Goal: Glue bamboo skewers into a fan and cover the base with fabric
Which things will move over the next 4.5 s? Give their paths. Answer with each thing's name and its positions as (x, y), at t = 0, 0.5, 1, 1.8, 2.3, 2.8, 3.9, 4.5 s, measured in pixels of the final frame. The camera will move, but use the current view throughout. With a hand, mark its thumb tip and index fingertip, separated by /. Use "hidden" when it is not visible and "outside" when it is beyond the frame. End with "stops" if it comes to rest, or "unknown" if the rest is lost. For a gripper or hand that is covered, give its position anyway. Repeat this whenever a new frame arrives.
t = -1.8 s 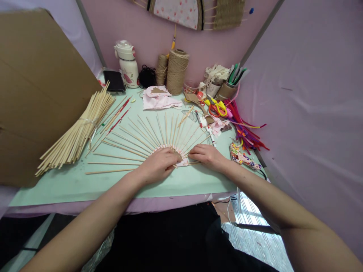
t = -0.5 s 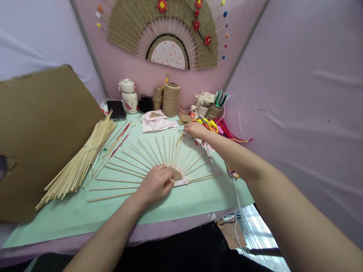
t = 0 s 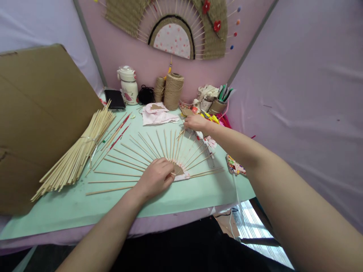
short bamboo skewer: hidden (207, 131) (193, 203) (173, 178) (173, 178) (173, 177) (174, 179) (174, 180)
left hand: (138, 170)/(136, 177) (136, 161)/(130, 172) (168, 191)/(163, 199) (143, 156)/(140, 167) stops
right hand: (153, 123)/(153, 125) (179, 129)/(176, 133) (180, 182)/(170, 179) (185, 153)/(186, 156) (172, 157)/(171, 158) (164, 159)/(164, 162) (160, 162)/(160, 163) (176, 158)/(173, 156)

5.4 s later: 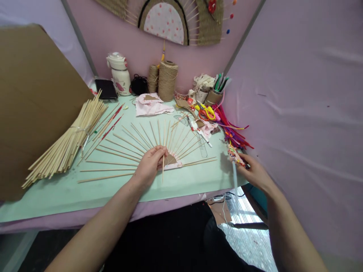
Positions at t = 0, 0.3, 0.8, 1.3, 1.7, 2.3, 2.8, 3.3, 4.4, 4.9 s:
colorful patterned hot glue gun: (237, 156) (224, 155) (186, 155) (181, 154) (181, 154) (183, 154) (185, 154) (192, 152) (228, 153) (228, 153)
short bamboo skewer: (163, 165) (163, 164) (160, 162) (160, 161) (160, 161) (160, 161) (160, 161) (160, 161) (180, 165) (189, 162)
left hand: (135, 147)/(131, 154) (134, 147)/(131, 155) (134, 148)/(132, 155) (133, 147)/(132, 155) (133, 147)/(132, 155) (133, 147)/(132, 154) (133, 147)/(132, 154) (134, 148)/(132, 155) (149, 167)/(145, 175) (148, 169)/(144, 176)
right hand: (203, 163)/(200, 153) (189, 162)/(190, 168) (160, 159)/(164, 168) (156, 158)/(162, 169) (155, 159)/(162, 169) (155, 159)/(163, 169) (156, 159)/(164, 169) (161, 157)/(171, 167) (151, 162)/(143, 161) (161, 160)/(152, 161)

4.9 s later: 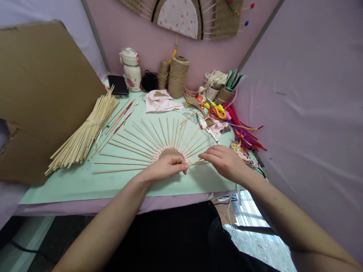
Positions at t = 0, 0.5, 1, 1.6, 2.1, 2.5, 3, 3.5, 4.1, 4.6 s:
short bamboo skewer: (200, 162) (200, 160) (199, 160) (200, 160) (202, 163) (207, 164) stops
left hand: (157, 166)/(152, 173) (143, 144)/(141, 151) (144, 146)/(142, 153) (145, 147)/(142, 155) (145, 147)/(141, 156) (160, 150)/(160, 152) (163, 150)/(160, 154) (162, 150)/(159, 155) (163, 152)/(158, 154) (165, 145)/(162, 146)
right hand: (171, 158)/(160, 158) (174, 150)/(164, 154) (174, 150)/(165, 154) (172, 150)/(163, 155) (171, 150)/(163, 155) (171, 150)/(162, 154) (174, 147)/(170, 146) (187, 143)/(187, 146) (188, 149)/(188, 152) (185, 138)/(185, 143)

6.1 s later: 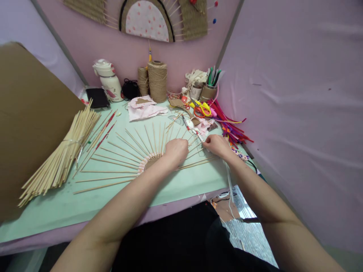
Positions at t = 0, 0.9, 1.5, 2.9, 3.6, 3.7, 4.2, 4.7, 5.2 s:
colorful patterned hot glue gun: (239, 154) (239, 154) (239, 154) (239, 154) (239, 154) (239, 154) (239, 154) (230, 148) (232, 146)
short bamboo skewer: hidden hidden hidden (177, 115) (176, 104) (176, 102) (175, 153) (161, 140) (161, 141)
left hand: (150, 146)/(149, 147) (151, 146)/(149, 147) (131, 158)/(131, 159) (126, 172)/(130, 172) (124, 173)/(130, 173) (123, 172)/(128, 172) (146, 157)/(142, 164) (131, 141)/(130, 147) (130, 141)/(129, 146)
right hand: (171, 142)/(173, 144) (168, 141)/(170, 144) (168, 150)/(167, 152) (150, 116)/(149, 118) (146, 103)/(145, 106) (148, 102)/(147, 104) (146, 153)/(140, 156) (200, 154)/(199, 146) (200, 155)/(196, 146)

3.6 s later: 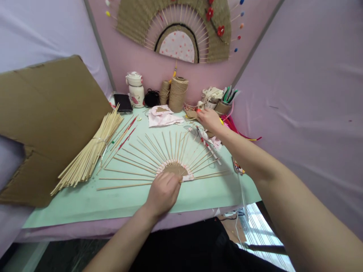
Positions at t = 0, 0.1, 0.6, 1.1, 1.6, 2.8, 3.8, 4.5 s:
colorful patterned hot glue gun: (238, 166) (238, 166) (238, 166) (248, 168) (251, 166) (205, 173) (207, 172) (251, 162)
short bamboo skewer: (194, 119) (194, 117) (199, 166) (182, 151) (181, 153) (178, 148) (179, 148) (181, 152)
left hand: (144, 179)/(148, 180) (144, 178)/(147, 179) (169, 166)/(164, 173) (153, 149)/(151, 155) (152, 149)/(150, 154) (149, 149)/(150, 155) (149, 149)/(150, 155) (154, 152)/(152, 157)
right hand: (164, 115)/(163, 117) (167, 114)/(166, 116) (171, 163)/(163, 165) (214, 170)/(213, 162) (216, 172)/(211, 162) (171, 179)/(188, 194) (172, 178)/(191, 191) (217, 169)/(217, 167)

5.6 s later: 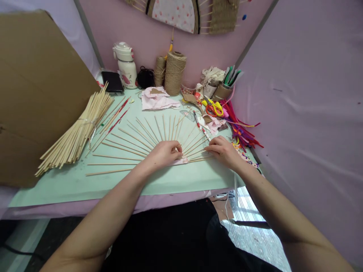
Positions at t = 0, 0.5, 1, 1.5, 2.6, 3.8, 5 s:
short bamboo skewer: hidden hidden hidden hidden (187, 116) (183, 116) (187, 179)
left hand: (147, 152)/(146, 154) (146, 153)/(145, 155) (147, 152)/(145, 155) (146, 152)/(145, 155) (146, 152)/(145, 155) (145, 144)/(145, 148) (164, 169)/(156, 174)
right hand: (175, 146)/(170, 149) (170, 148)/(166, 151) (170, 149)/(165, 150) (165, 156)/(157, 157) (164, 155)/(157, 155) (154, 107)/(154, 109) (178, 158)/(171, 157)

